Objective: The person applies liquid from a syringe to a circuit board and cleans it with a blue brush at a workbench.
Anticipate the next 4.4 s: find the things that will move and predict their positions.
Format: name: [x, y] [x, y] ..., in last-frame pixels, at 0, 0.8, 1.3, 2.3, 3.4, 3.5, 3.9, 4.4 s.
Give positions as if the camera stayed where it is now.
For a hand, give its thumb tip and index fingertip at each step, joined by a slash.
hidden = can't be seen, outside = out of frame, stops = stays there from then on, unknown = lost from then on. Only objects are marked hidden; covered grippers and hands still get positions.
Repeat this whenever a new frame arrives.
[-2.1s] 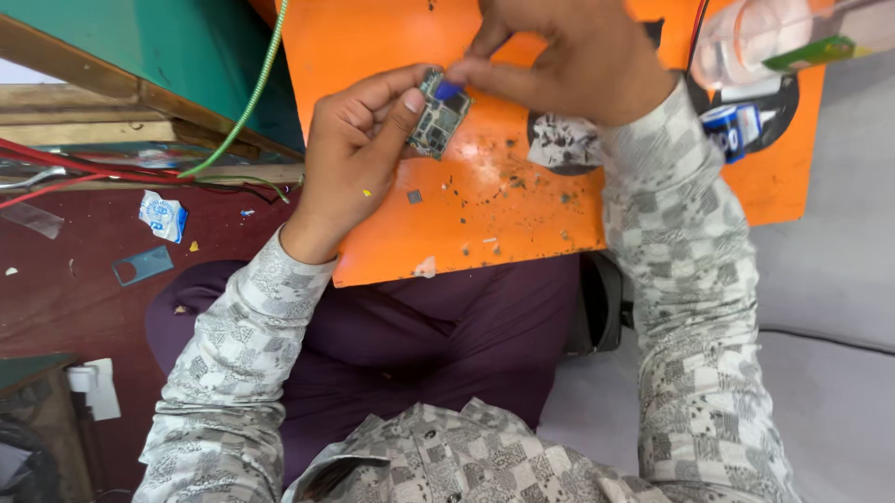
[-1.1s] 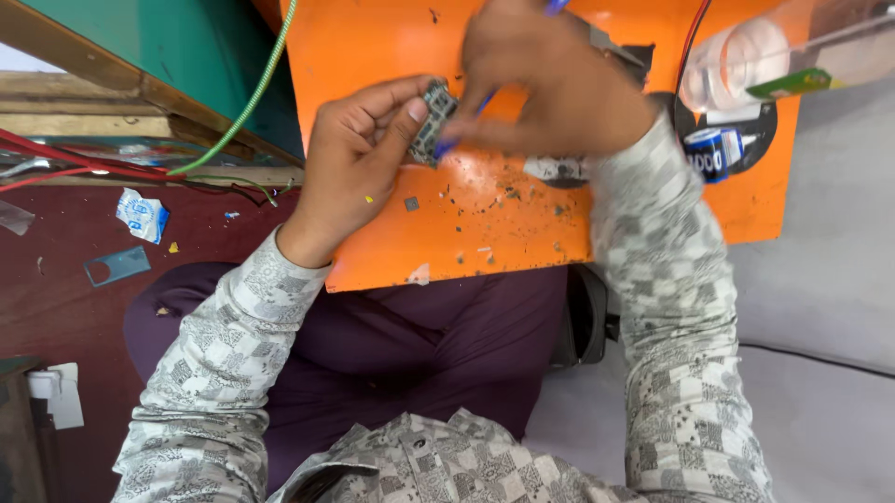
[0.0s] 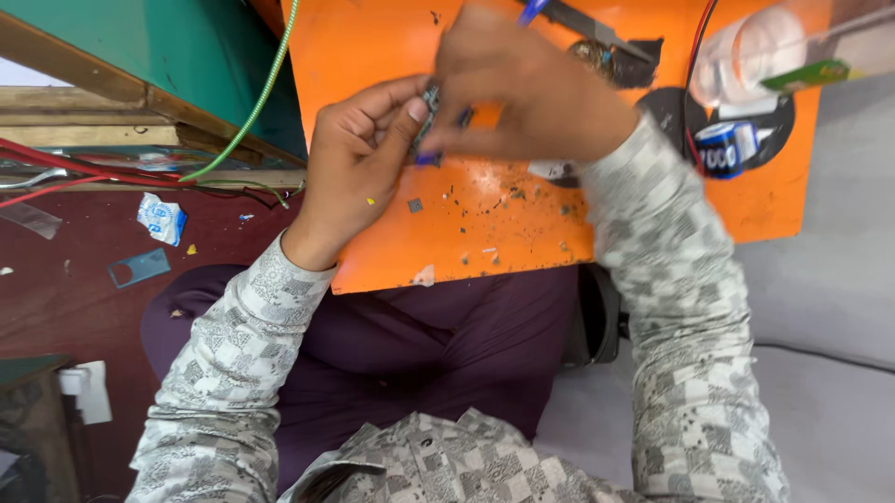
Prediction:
blue toothbrush: [463, 119] [445, 125] [478, 105] [487, 82] [443, 123] [530, 12] [432, 140] [438, 134]
right hand: [440, 152]/[467, 126] [440, 140]/[472, 112] [450, 150]/[471, 119] [437, 139]/[460, 106] [443, 123]/[472, 93] [435, 144]/[465, 113] [437, 138]/[467, 111] [445, 136]/[466, 103]

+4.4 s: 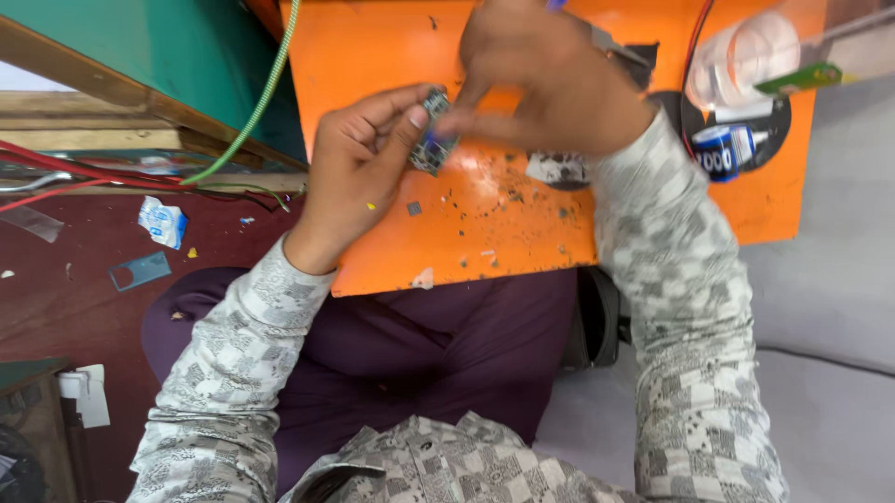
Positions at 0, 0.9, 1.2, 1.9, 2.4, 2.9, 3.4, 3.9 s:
blue toothbrush: [439, 137] [463, 113] [448, 135] [445, 135] [434, 156] [526, 26] [459, 136] [531, 25]
right hand: [447, 139]/[468, 106] [456, 131]/[478, 104] [441, 149]/[463, 115] [442, 142]/[476, 115] [450, 155]/[481, 126] [452, 150]/[479, 123] [456, 149]/[484, 116] [441, 154]/[467, 118]

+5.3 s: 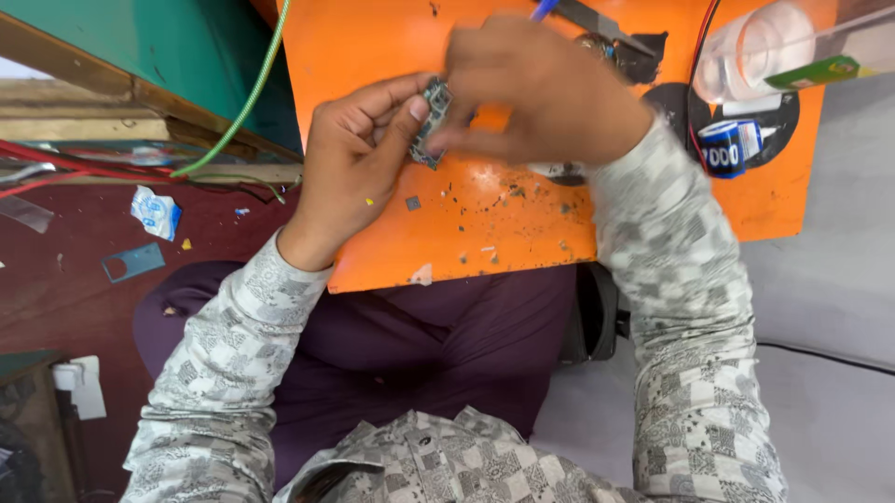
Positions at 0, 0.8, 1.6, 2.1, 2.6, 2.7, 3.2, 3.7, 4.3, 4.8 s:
blue toothbrush: [541, 11] [456, 117] [529, 13] [475, 111] [490, 82] [449, 129] [467, 108] [542, 6] [434, 143] [443, 118]
right hand: [450, 134]/[483, 103] [437, 139]/[481, 108] [437, 149]/[472, 119] [443, 147]/[470, 111] [441, 142]/[473, 105] [447, 135]/[478, 100] [442, 145]/[473, 114] [437, 140]/[468, 109] [436, 132]/[466, 97] [429, 135]/[458, 98]

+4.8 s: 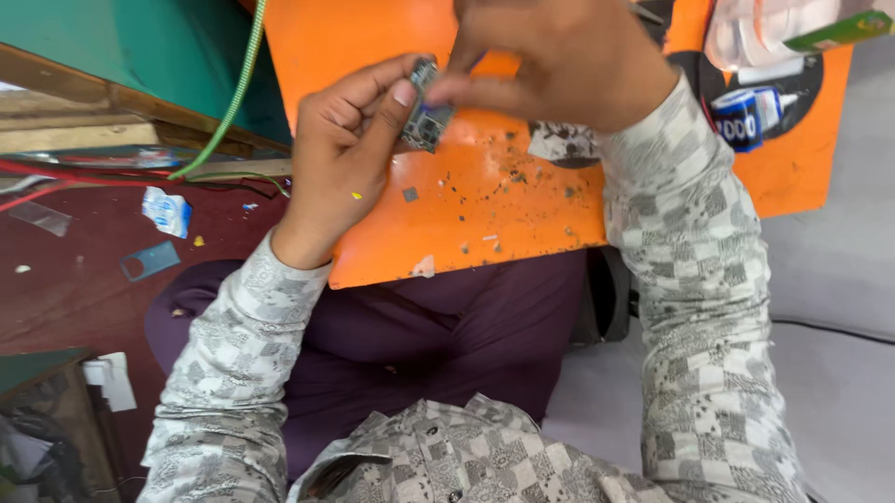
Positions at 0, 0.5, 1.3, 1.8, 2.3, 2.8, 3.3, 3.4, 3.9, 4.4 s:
blue toothbrush: [436, 102] outside [495, 50] [470, 79] outside [444, 103] outside [491, 53] outside [477, 66]
right hand: [422, 121]/[450, 81] [424, 142]/[455, 98] [440, 112]/[472, 75] [443, 130]/[473, 94] [437, 127]/[475, 92] [434, 116]/[465, 82] [436, 140]/[462, 102] [439, 123]/[465, 86] [427, 138]/[455, 99] [432, 112]/[468, 78]

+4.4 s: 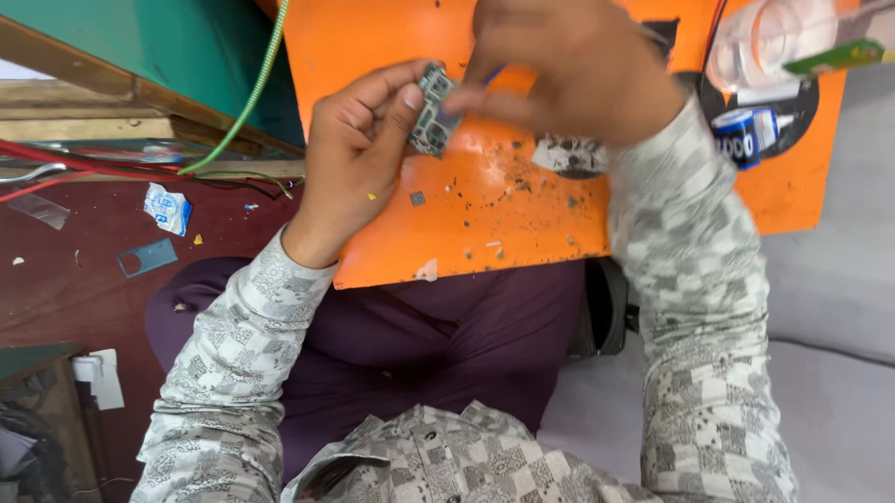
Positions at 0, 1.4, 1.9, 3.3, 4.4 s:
small green circuit board: [434, 112] [419, 91] [413, 84] [422, 96] [401, 101]
blue toothbrush: [489, 75] [432, 96] outside [429, 85] outside
left hand: [418, 94]/[439, 67] [391, 82]/[383, 66] [399, 88]/[420, 46] [400, 82]/[420, 45] [432, 125]/[429, 56]
right hand: [443, 118]/[480, 87] [427, 111]/[462, 79] [426, 116]/[462, 87] [430, 100]/[466, 68] [419, 111]/[458, 82]

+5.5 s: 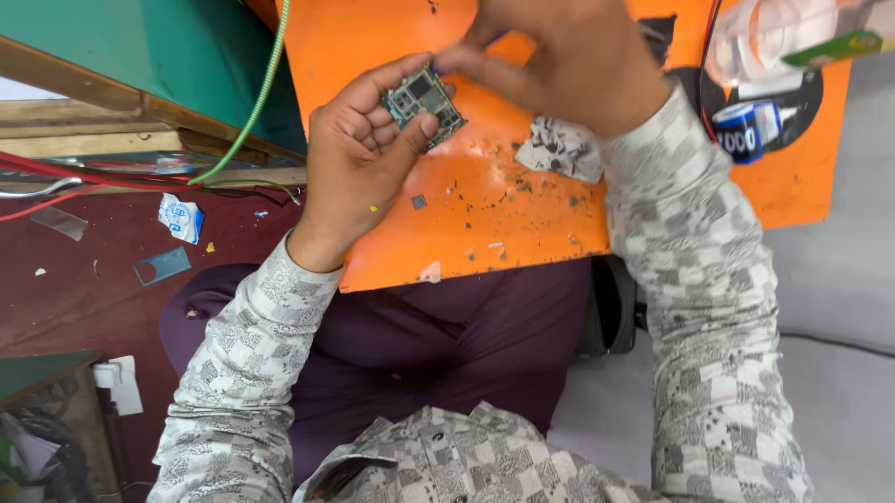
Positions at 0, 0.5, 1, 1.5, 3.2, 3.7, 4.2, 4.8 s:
blue toothbrush: [439, 66] [511, 7] [521, 10] [517, 18] hidden hidden outside hidden
left hand: [433, 120]/[425, 57] [421, 106]/[424, 57] [415, 97]/[432, 62] [428, 104]/[435, 51] [410, 95]/[420, 54] [413, 94]/[421, 49] [437, 120]/[425, 44] [433, 126]/[424, 47]
right hand: [439, 72]/[469, 57] [482, 16]/[485, 3] [482, 51]/[496, 4] [481, 56]/[494, 4] outside outside outside outside

